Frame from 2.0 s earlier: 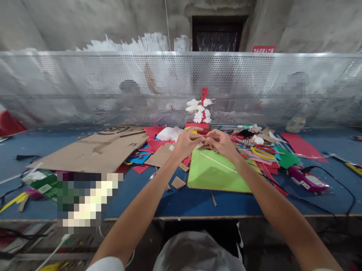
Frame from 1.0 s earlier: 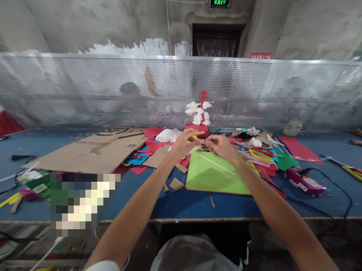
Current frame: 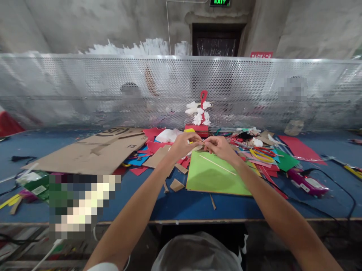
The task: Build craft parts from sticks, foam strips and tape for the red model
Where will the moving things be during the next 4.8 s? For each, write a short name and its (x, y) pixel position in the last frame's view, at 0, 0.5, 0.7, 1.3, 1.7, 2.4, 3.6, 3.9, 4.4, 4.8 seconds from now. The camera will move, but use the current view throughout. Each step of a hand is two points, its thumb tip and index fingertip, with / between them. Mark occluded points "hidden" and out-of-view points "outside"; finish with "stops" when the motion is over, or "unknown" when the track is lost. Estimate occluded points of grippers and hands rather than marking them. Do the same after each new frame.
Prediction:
left hand: (203, 141)/(201, 142) (202, 144)/(202, 142) (202, 144)/(202, 142) (201, 141)/(200, 142) (200, 140)/(200, 140) (200, 142)/(199, 131) (203, 142)/(199, 132) (202, 142)/(197, 132) (203, 138)/(198, 126) (202, 139)/(198, 129)

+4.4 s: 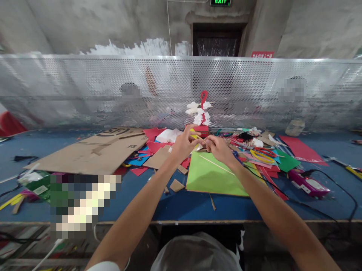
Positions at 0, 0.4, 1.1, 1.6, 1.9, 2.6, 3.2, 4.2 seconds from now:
thin wooden stick: (199, 141) (199, 141) (199, 141) (199, 140) (201, 139) (200, 138) (198, 141) (195, 147)
left hand: (202, 139)/(198, 127) (202, 139)/(198, 129) (201, 140)/(195, 129) (202, 140)/(198, 131) (201, 141)/(197, 132) (200, 139)/(197, 130) (201, 140)/(200, 141) (202, 141)/(202, 140)
right hand: (206, 140)/(206, 147) (203, 143)/(203, 145) stops

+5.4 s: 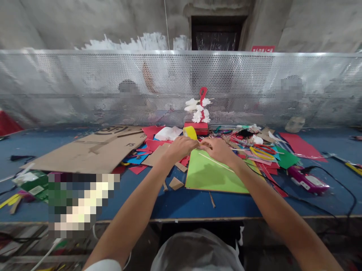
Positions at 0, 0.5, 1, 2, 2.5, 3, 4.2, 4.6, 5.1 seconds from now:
thin wooden stick: (197, 147) (197, 146) (198, 146) (195, 146) (192, 148) (198, 138) (179, 149) (191, 144) (193, 145)
blue hot glue gun: hidden hidden (234, 148) (234, 148) (234, 148) hidden (235, 152) (236, 140) (236, 119)
left hand: (194, 146)/(196, 146) (195, 146)/(198, 145) (194, 145)/(196, 143) (186, 146)/(193, 144) (184, 147)/(182, 151) (180, 143)/(184, 143) (177, 150)/(174, 155) (181, 147)/(185, 147) (188, 148)/(189, 148)
right hand: (201, 146)/(199, 147) (203, 145)/(200, 145) (206, 144)/(203, 144) (203, 146)/(202, 149) (202, 150)/(202, 151) (216, 136)/(215, 139) (231, 160)/(227, 148) (231, 146)/(232, 136) (234, 126)/(241, 121)

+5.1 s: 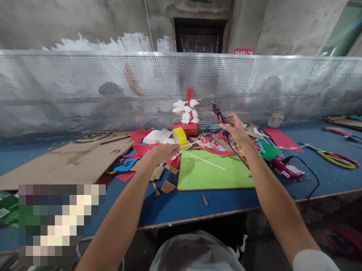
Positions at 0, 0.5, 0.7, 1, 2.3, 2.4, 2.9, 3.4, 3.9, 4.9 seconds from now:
thin wooden stick: (183, 146) (183, 145) (183, 144) (185, 142) (173, 144) (173, 145) stops
blue hot glue gun: (221, 118) (219, 124) (217, 123) (215, 126) (217, 130) (217, 131) (220, 137) (218, 138) stops
right hand: (221, 125)/(226, 120) (216, 131)/(222, 124) (219, 131)/(221, 125) (215, 134)/(220, 129) (211, 129)/(216, 140) (210, 130)/(214, 140) (215, 135)/(212, 143) unknown

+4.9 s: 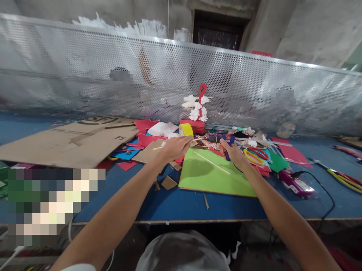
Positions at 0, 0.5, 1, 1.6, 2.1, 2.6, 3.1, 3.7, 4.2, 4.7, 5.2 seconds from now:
thin wooden stick: (181, 143) (180, 143) (179, 143) (179, 143) (178, 144) (172, 130) (173, 128) (172, 125) (178, 130) (182, 136) (184, 139)
blue hot glue gun: (226, 141) (226, 141) (226, 141) (224, 141) (223, 145) (235, 140) (226, 147) stops
yellow tape roll: (186, 132) (186, 132) (186, 132) (186, 132) (186, 132) (186, 132) (186, 132) (191, 134) (197, 135) stops
left hand: (191, 142)/(192, 142) (191, 143)/(192, 141) (190, 142)/(191, 142) (190, 142)/(192, 141) (189, 141)/(190, 141) (171, 132)/(173, 134) (174, 129)/(173, 133) (172, 128)/(172, 131) (183, 130)/(183, 134) (195, 133)/(190, 135) (196, 137)/(192, 133)
right hand: (221, 140)/(223, 153) (222, 140)/(223, 153) (220, 141)/(222, 153) (219, 142)/(222, 154) (227, 142)/(223, 153) (227, 148)/(233, 148) (224, 150)/(230, 147) unknown

